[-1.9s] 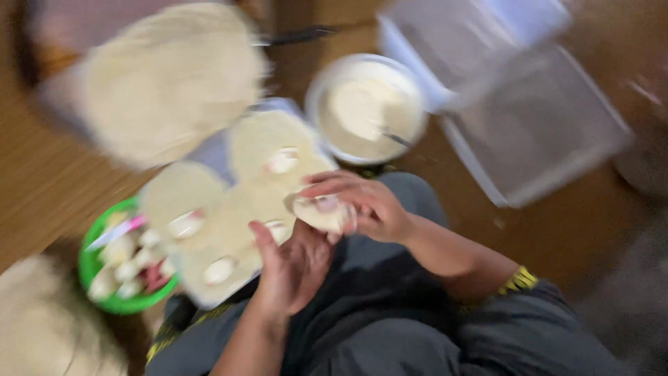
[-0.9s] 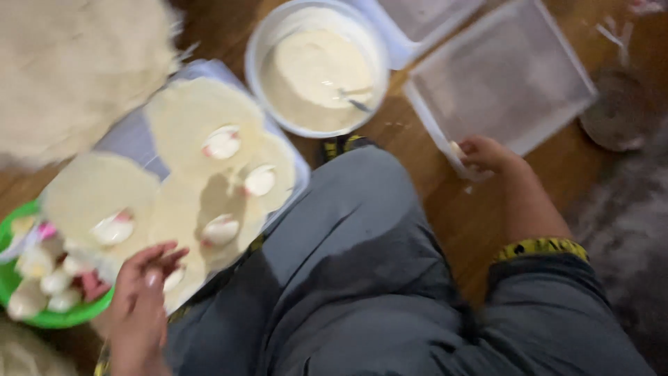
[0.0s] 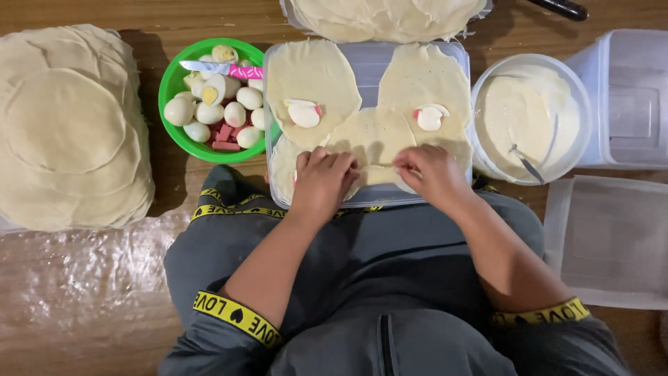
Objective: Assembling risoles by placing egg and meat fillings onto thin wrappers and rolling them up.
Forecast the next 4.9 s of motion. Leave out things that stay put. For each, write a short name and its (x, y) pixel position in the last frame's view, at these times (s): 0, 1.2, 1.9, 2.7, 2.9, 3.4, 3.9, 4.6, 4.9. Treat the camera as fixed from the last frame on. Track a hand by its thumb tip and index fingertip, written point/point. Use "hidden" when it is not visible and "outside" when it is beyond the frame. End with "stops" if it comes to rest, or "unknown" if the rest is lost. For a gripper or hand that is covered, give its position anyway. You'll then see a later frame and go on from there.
filled risole wrapper: (373, 148) (390, 149) (376, 151) (372, 148) (373, 150) (372, 147) (372, 125) (374, 121) (372, 104)
left hand: (357, 175)/(353, 166) (371, 179)/(372, 180) (359, 171)/(359, 158) (371, 177)/(367, 164) (374, 182)/(371, 167) (367, 156)/(355, 144) (352, 127)/(344, 116) (351, 133)/(353, 111) (350, 111)/(344, 106)
right hand: (401, 172)/(400, 163) (427, 175)/(427, 171) (394, 179)/(395, 177) (386, 183)/(388, 164) (386, 178)/(389, 165) (386, 153)/(391, 149) (387, 118)/(385, 114) (389, 134)/(383, 118) (388, 112)/(384, 100)

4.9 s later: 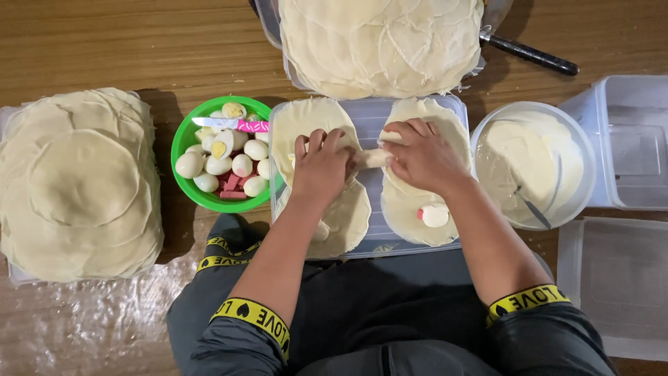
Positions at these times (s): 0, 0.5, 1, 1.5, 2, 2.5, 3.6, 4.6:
filled risole wrapper: (374, 158) (383, 159) (403, 186) (447, 194) (628, 288) (575, 306) hidden hidden
filled risole wrapper: (313, 125) (313, 125) (313, 125) (313, 125) (313, 125) (313, 125) (327, 144) (326, 134)
left hand: (355, 161)/(349, 155) (383, 178)/(385, 151) (378, 174)/(406, 160) (401, 208)/(454, 180) (256, 193)/(269, 175) (294, 209)/(297, 195) (304, 167)/(298, 165) (296, 154)/(287, 158)
right hand: (390, 161)/(386, 149) (388, 162)/(392, 137) (409, 242)/(437, 154) (459, 223)/(476, 179) (613, 302)/(620, 293) (576, 317)/(580, 304) (332, 194)/(334, 185) (309, 169)/(303, 152)

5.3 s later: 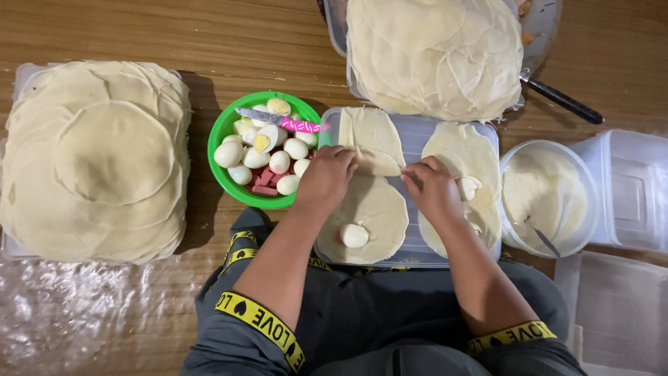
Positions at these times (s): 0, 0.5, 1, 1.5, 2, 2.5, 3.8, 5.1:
filled risole wrapper: (371, 146) (363, 146) (365, 145) (368, 134) (374, 133) (372, 159) (391, 140) (644, 346)
left hand: (357, 165)/(352, 163) (347, 178)/(350, 153) (354, 159)/(349, 145) (352, 158)/(346, 141) (360, 143)/(361, 130) (352, 157)/(346, 152) (372, 155)/(381, 120) (241, 167)/(251, 173)
right hand: (405, 181)/(406, 173) (374, 172)/(373, 162) (373, 171)/(376, 150) (377, 161)/(378, 141) (389, 148)/(384, 131) (385, 165)/(385, 157) (393, 151)/(393, 127) (576, 319)/(577, 309)

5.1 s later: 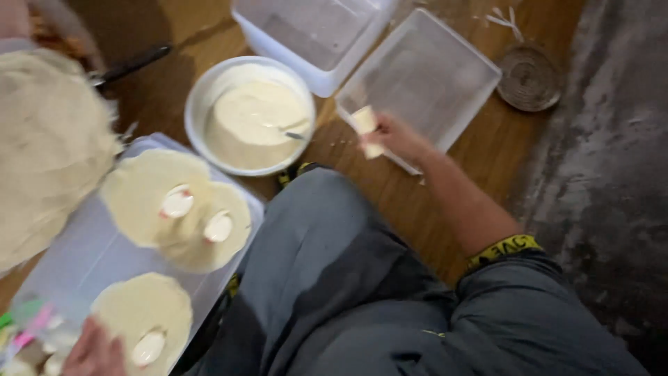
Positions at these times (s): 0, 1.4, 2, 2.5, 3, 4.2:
filled risole wrapper: (368, 133) (380, 181) stops
filled risole wrapper: (143, 322) (118, 313) (120, 301) (108, 311) (113, 308) (113, 306)
left hand: (89, 329)/(102, 322) (161, 341)/(147, 349) (130, 316)/(120, 322) (126, 323)/(116, 327) (129, 322)/(126, 325) (153, 325)/(135, 308)
right hand: (364, 142)/(360, 133) (166, 328)/(163, 323) (149, 299)/(144, 297) (120, 349)/(97, 360) (161, 313)/(119, 317) (134, 319)/(122, 301)

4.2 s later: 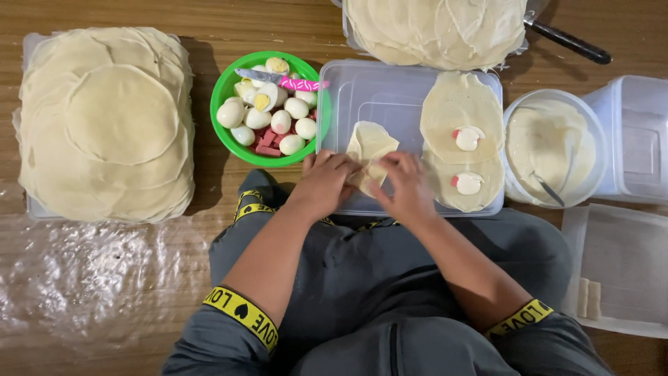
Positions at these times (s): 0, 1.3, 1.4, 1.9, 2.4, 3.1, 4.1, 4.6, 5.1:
filled risole wrapper: (371, 159) (372, 154) (373, 155) (371, 158) (375, 153) (369, 161) (372, 152) (379, 145) (379, 163)
left hand: (354, 193)/(356, 171) (352, 171)/(351, 161) (356, 167)/(351, 160) (351, 187)/(346, 173) (359, 167)/(354, 154) (362, 202)/(362, 170) (350, 165)/(348, 154) (362, 157)/(366, 138) (359, 171)/(357, 156)
right hand: (368, 181)/(376, 163) (376, 183)/(378, 173) (377, 177)/(379, 172) (369, 190)/(375, 179) (381, 175)/(381, 170) (385, 157)/(386, 156) (380, 175)/(383, 164) (384, 167)/(385, 141) (387, 181)/(387, 161)

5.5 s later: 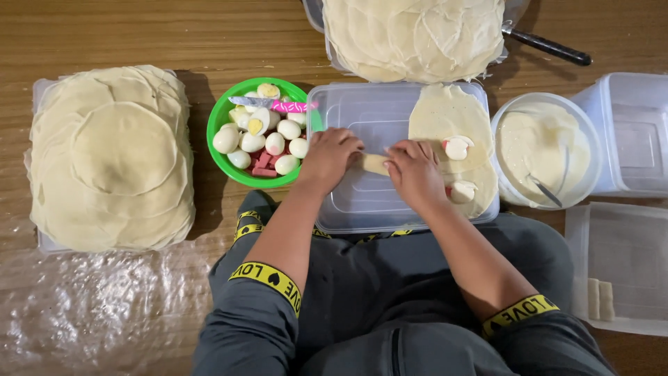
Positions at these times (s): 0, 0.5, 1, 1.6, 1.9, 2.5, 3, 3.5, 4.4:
filled risole wrapper: (374, 164) (382, 159) (408, 203) (546, 253) outside (579, 282) (620, 309) stops
filled risole wrapper: (450, 129) (450, 129) (450, 129) (450, 129) (450, 129) (450, 129) (416, 149) stops
clear plastic lid: (403, 158) (403, 158) (403, 158) (403, 158) (378, 155) (313, 158) (361, 170) stops
left hand: (360, 156)/(360, 148) (366, 180)/(374, 155) (361, 168)/(406, 173) (488, 269)/(500, 289) (355, 254)/(352, 218) (273, 225)/(274, 228) (383, 201)/(382, 190) (392, 203)/(385, 191) (396, 166)/(391, 161)
right hand: (386, 166)/(387, 153) (384, 163)/(389, 142) (388, 246)/(405, 172) (549, 248)/(525, 228) (646, 269)/(652, 261) (581, 290)/(582, 290) (495, 176)/(494, 164) (445, 190)/(448, 189) (441, 160)/(433, 153)

